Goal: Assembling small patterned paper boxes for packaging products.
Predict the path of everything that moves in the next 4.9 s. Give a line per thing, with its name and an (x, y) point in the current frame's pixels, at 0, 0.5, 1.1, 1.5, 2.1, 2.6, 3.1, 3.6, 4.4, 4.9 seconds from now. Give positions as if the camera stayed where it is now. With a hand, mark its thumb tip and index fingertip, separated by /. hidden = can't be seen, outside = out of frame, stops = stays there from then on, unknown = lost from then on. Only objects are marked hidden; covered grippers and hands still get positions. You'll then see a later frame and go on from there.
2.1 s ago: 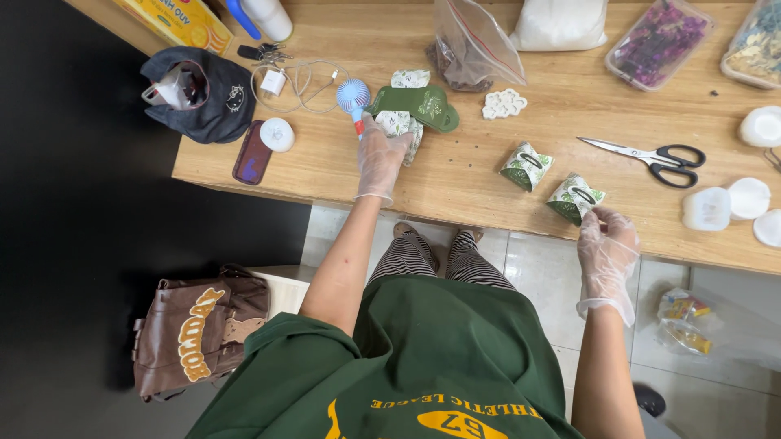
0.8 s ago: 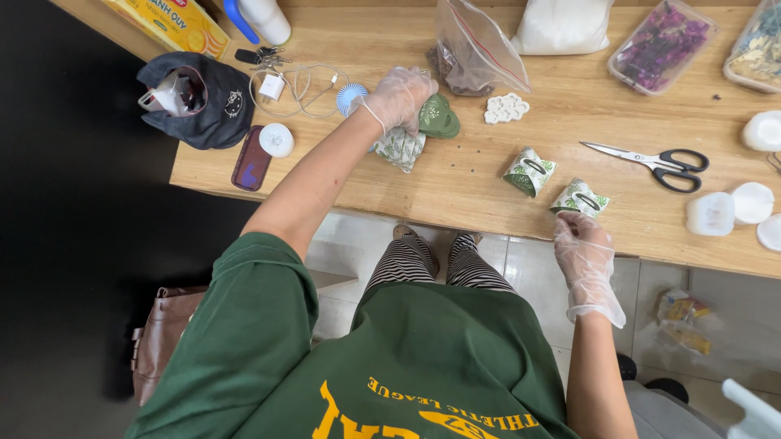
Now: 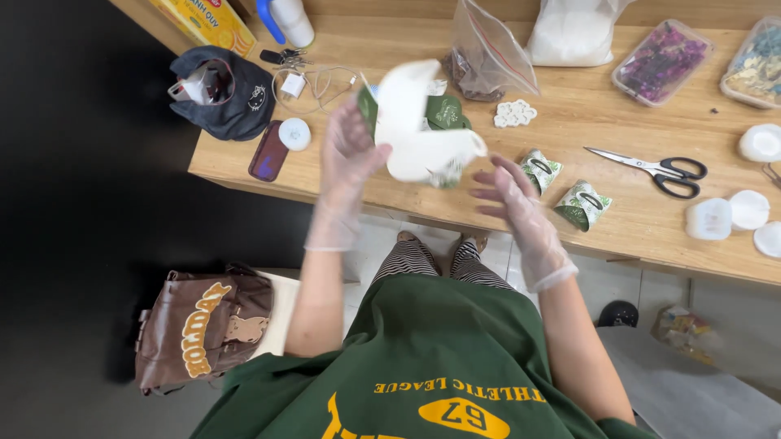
green and white leaf-patterned paper box: (415, 128) (440, 177) (437, 207) (444, 240) (442, 259) (450, 254) (448, 255) (440, 264) (442, 262) (448, 258)
left hand: (392, 148)/(364, 95) (419, 200)/(407, 144) (406, 188)/(418, 182) (419, 204)/(427, 193) (448, 215)/(447, 204) (446, 208)/(450, 197) (454, 217)/(453, 205) (439, 216)/(449, 196) (448, 208)/(454, 195) (461, 216)/(464, 203)
right hand: (500, 172)/(488, 160) (461, 196)/(475, 146) (496, 195)/(487, 136) (467, 202)/(452, 176) (453, 214)/(445, 189) (480, 199)/(451, 178) (494, 187)/(462, 190) (454, 219)/(445, 201) (457, 212)/(456, 193) (483, 200)/(474, 187)

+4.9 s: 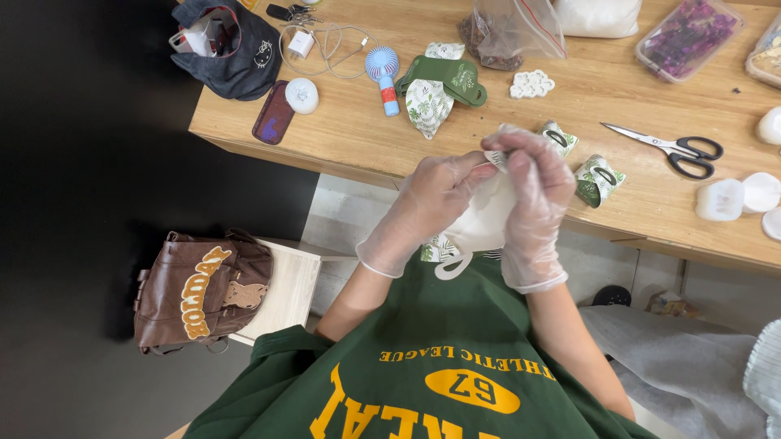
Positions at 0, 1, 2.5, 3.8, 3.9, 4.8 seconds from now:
green and white leaf-patterned paper box: (476, 215) (475, 207) (464, 195) (454, 197) (455, 200) (448, 207)
left hand: (491, 172)/(494, 160) (493, 160)/(479, 129) (446, 143)/(446, 129) (452, 172)/(428, 117) (457, 178)/(429, 121) (471, 197)/(452, 149)
right hand: (519, 154)/(509, 141) (499, 168)/(507, 168) (500, 156)/(500, 152) (491, 204)/(470, 178) (491, 205)/(478, 176) (458, 195)/(483, 196)

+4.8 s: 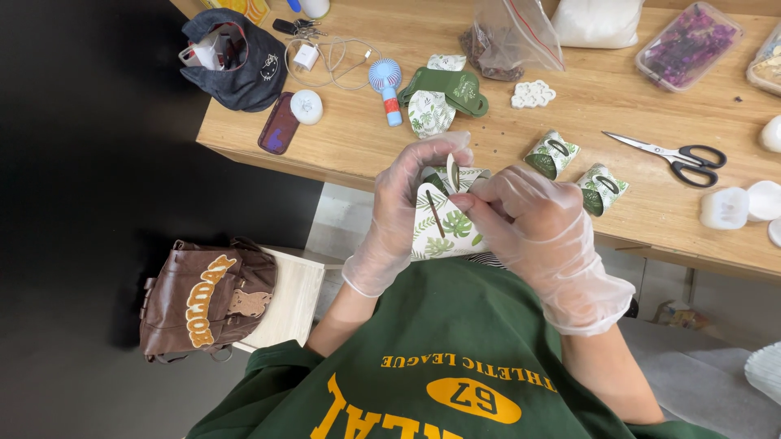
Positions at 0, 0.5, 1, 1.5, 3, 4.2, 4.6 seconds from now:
green and white leaf-patterned paper box: (449, 213) (453, 220) (447, 224) (451, 242) (469, 233) stops
left hand: (472, 203)/(454, 156) (466, 192)/(474, 145) (445, 191)/(469, 164) (455, 207)/(482, 190) (478, 217)/(478, 191) (485, 200)/(493, 190) (463, 193)/(486, 182)
right hand: (459, 201)/(484, 203) (466, 192)/(480, 189) (498, 183)/(499, 169) (486, 205)/(493, 191) (506, 195)/(513, 185) (519, 204)/(519, 191) (520, 216)/(518, 199)

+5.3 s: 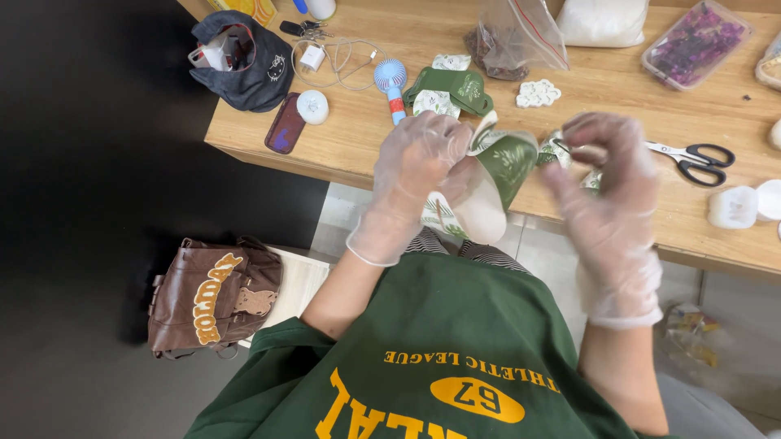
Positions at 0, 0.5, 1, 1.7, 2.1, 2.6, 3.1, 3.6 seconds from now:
green and white leaf-patterned paper box: (484, 180) (505, 177) (472, 140) (504, 134) (500, 144) (549, 138) (534, 132) (513, 122)
left hand: (461, 153)/(463, 137) (491, 198)/(496, 123) (482, 165)/(443, 106) (467, 144)/(470, 97) (465, 141)/(462, 106) (485, 151)/(467, 145) (480, 156)/(474, 149) (481, 154)/(472, 159)
right hand: (540, 166)/(563, 143) (501, 203)/(542, 129) (519, 190)/(516, 170) (517, 162)/(515, 123) (509, 171)/(509, 129) (526, 154)/(541, 127) (494, 157)/(530, 124) (503, 152)/(531, 156)

